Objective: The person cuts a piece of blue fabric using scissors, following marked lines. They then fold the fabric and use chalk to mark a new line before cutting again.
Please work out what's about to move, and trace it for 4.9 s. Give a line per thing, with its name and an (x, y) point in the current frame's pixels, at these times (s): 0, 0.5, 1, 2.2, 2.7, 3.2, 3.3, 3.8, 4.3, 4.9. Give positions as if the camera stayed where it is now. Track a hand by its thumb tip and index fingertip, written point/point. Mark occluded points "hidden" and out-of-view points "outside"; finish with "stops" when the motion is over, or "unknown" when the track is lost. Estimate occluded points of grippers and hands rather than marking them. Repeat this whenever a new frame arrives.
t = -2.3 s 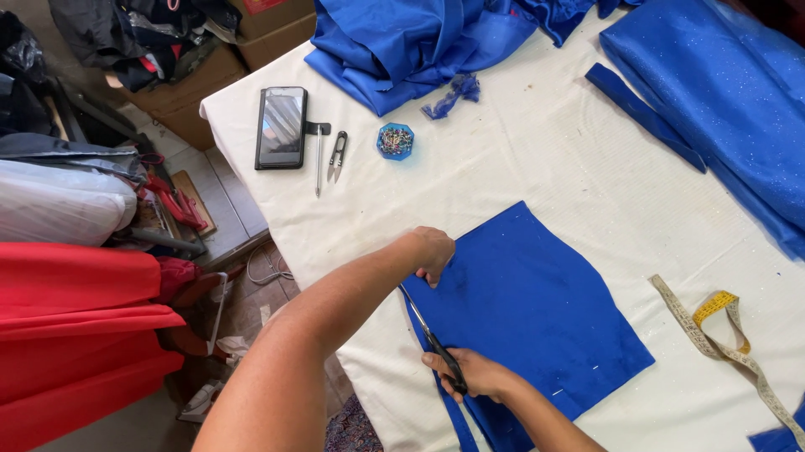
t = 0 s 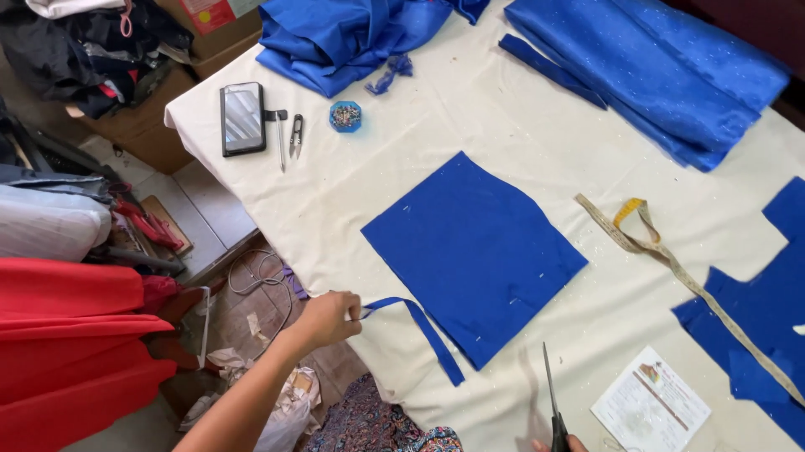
black-handled fabric scissors: hidden (553, 438) hidden hidden outside stops
narrow blue fabric offcut strip: (425, 326) (429, 319) (227, 357) (279, 380) hidden hidden hidden hidden hidden hidden
shiny blue satin sleeve piece: hidden hidden hidden hidden hidden hidden hidden hidden (500, 212) (454, 216)
matte blue fabric sleeve piece: (474, 257) (474, 257) (474, 257) (474, 257) (474, 257) (474, 257) (474, 257) (465, 252) (457, 232) (428, 211)
left hand: (357, 324)/(351, 317) (377, 303)/(379, 305) (218, 372)/(202, 354) (390, 391)/(392, 354) (363, 352)/(363, 340) (324, 249)/(321, 252) (355, 245)/(356, 243) (405, 270)/(423, 247) (434, 276)/(440, 252) (427, 231)/(428, 232)

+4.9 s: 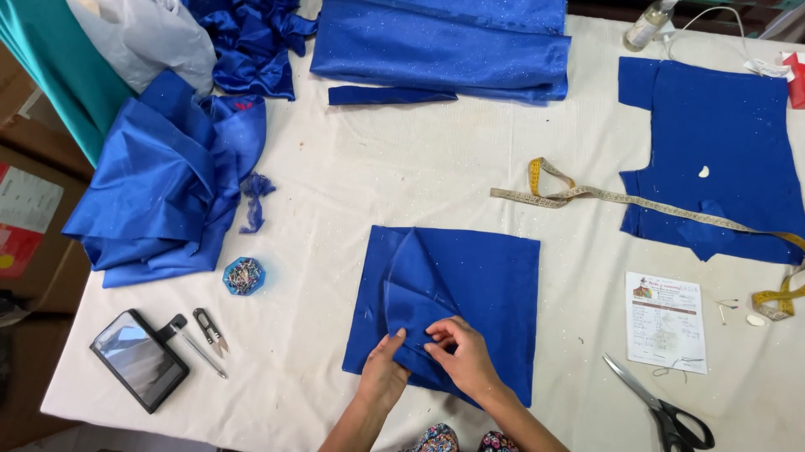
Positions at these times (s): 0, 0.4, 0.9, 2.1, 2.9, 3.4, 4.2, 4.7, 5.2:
shiny blue satin sleeve piece: (418, 301) (416, 301) (419, 299) (441, 313) (428, 315) (429, 313) (435, 309) (441, 309) (443, 305)
matte blue fabric sleeve piece: (392, 314) (391, 316) (391, 315) (410, 305) stops
left hand: (405, 331)/(406, 331) (414, 336)/(399, 340) (420, 337)/(418, 338) (406, 294)/(412, 296) (424, 321)/(416, 317) (447, 375)/(439, 364) (459, 377)/(447, 362) (458, 370)/(454, 350) (468, 382)/(455, 349)
right hand: (427, 347)/(426, 334) (417, 351)/(426, 350) (422, 343)/(428, 349) (489, 361)/(490, 361) (464, 371)/(474, 377) (453, 386)/(463, 393) (470, 359)/(479, 366) (468, 377)/(478, 382) (471, 377)/(480, 382)

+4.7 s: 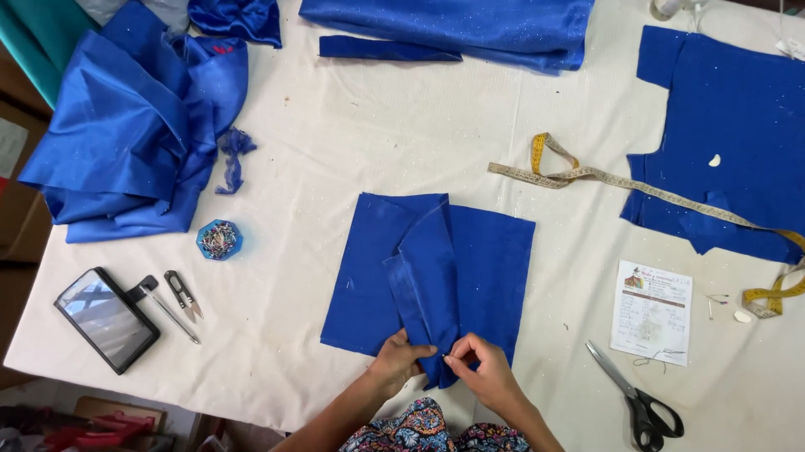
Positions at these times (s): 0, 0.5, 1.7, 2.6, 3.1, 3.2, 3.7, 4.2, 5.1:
shiny blue satin sleeve piece: (425, 286) (428, 282) (434, 282) (451, 282) (441, 285) (448, 285) (432, 287) (414, 289) (428, 306)
matte blue fabric sleeve piece: (387, 279) (389, 279) (392, 279) (397, 279) (397, 281) (400, 282) (434, 289) (404, 292) (499, 343)
left hand: (438, 349)/(435, 328) (447, 362)/(436, 327) (449, 357)/(436, 325) (444, 353)/(434, 312) (455, 355)/(431, 308) (469, 363)/(434, 309) (485, 370)/(461, 318) (379, 286)/(406, 293) (353, 264)/(370, 263)
right hand: (447, 358)/(456, 363) (451, 357)/(459, 363) (456, 352)/(464, 359) (461, 340)/(470, 346) (573, 258)/(580, 260) (568, 256)/(576, 260) (501, 257)/(518, 256) (449, 319)/(460, 312) (424, 408)/(415, 412)

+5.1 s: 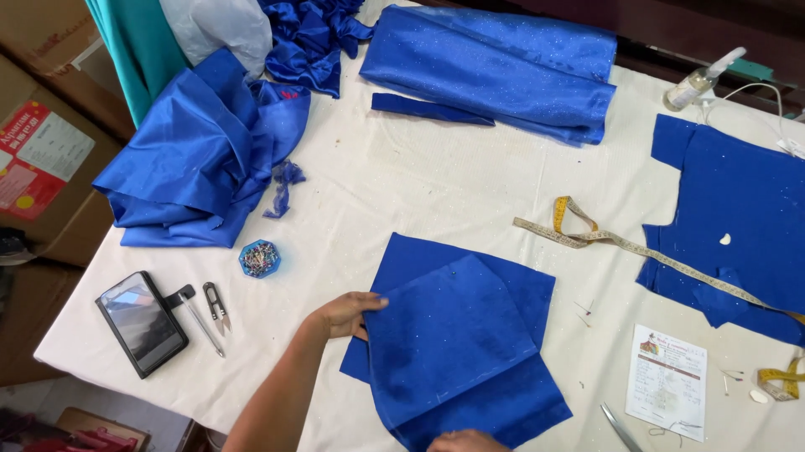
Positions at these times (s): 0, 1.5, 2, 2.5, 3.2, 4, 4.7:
matte blue fabric sleeve piece: (509, 395) (521, 386) (513, 396) (499, 410) stops
left hand: (385, 295)/(397, 297) (385, 319)/(384, 318) (384, 314)/(378, 312) (402, 315)/(409, 308) (385, 345)/(382, 341) (399, 396)/(396, 402) (393, 391)/(397, 403)
right hand: (438, 450)/outside (386, 318)/(386, 313) (541, 288)/(542, 285) (486, 290)/(506, 289) (489, 282)/(499, 272) (486, 380)/(493, 338) outside/(444, 407)

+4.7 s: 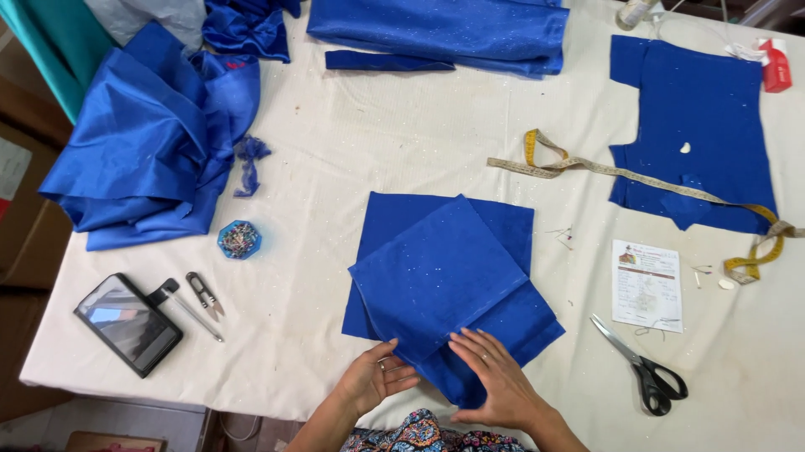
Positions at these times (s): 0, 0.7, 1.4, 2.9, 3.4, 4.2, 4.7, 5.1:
shiny blue satin sleeve piece: (436, 289) (436, 283) (476, 146) (567, 123) stops
matte blue fabric sleeve piece: (509, 336) (509, 336) (509, 336) (460, 299) (503, 239) (441, 271) stops
left hand: (397, 339)/(403, 350) (384, 329)/(399, 344) (419, 361)/(423, 366) (427, 222)/(427, 213) (452, 190)/(444, 190) (358, 280)/(346, 268) (354, 288)/(351, 286) (358, 295)/(353, 292)
right hand: (446, 418)/(447, 343) (489, 349)/(472, 329) (544, 114)/(541, 109) (539, 335)/(551, 331) (598, 300)/(607, 297) (519, 323)/(528, 322) stops

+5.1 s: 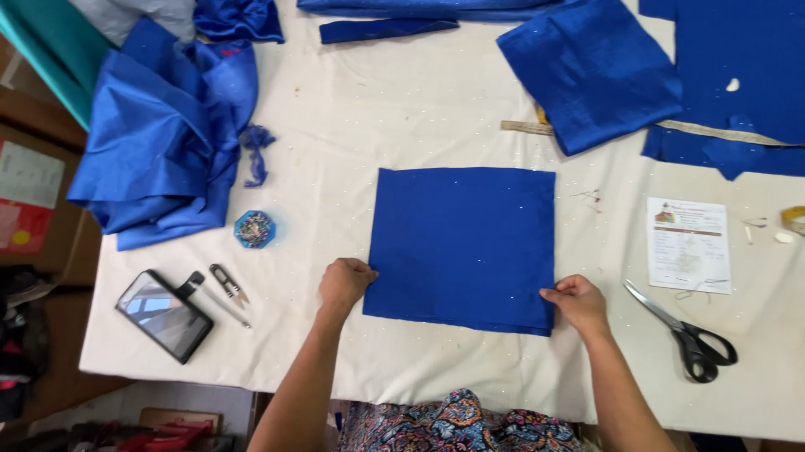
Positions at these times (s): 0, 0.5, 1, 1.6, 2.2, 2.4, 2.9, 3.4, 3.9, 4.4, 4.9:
black-handled fabric scissors: (679, 329) (679, 329) (679, 329) (679, 329) (679, 329) (679, 329) (679, 329) (679, 329) (679, 329) (692, 330) (688, 305)
left hand: (376, 277)/(371, 274) (372, 280)/(369, 281) (371, 281)/(368, 282) (372, 279)/(369, 281) (372, 280)/(370, 282) (371, 281)/(370, 283) (372, 281)/(369, 284) (372, 281)/(368, 282) (373, 281)/(366, 279) (468, 281)/(458, 242) (487, 267)/(474, 216)
right hand: (544, 294)/(558, 291) (545, 299)/(555, 296) (546, 299)/(557, 295) (549, 298)/(561, 294) (549, 298)/(561, 294) (549, 298)/(561, 294) (549, 299)/(559, 295) (548, 299)/(559, 295) (563, 298)/(575, 296) (701, 369)/(710, 352) (699, 356)/(693, 343)

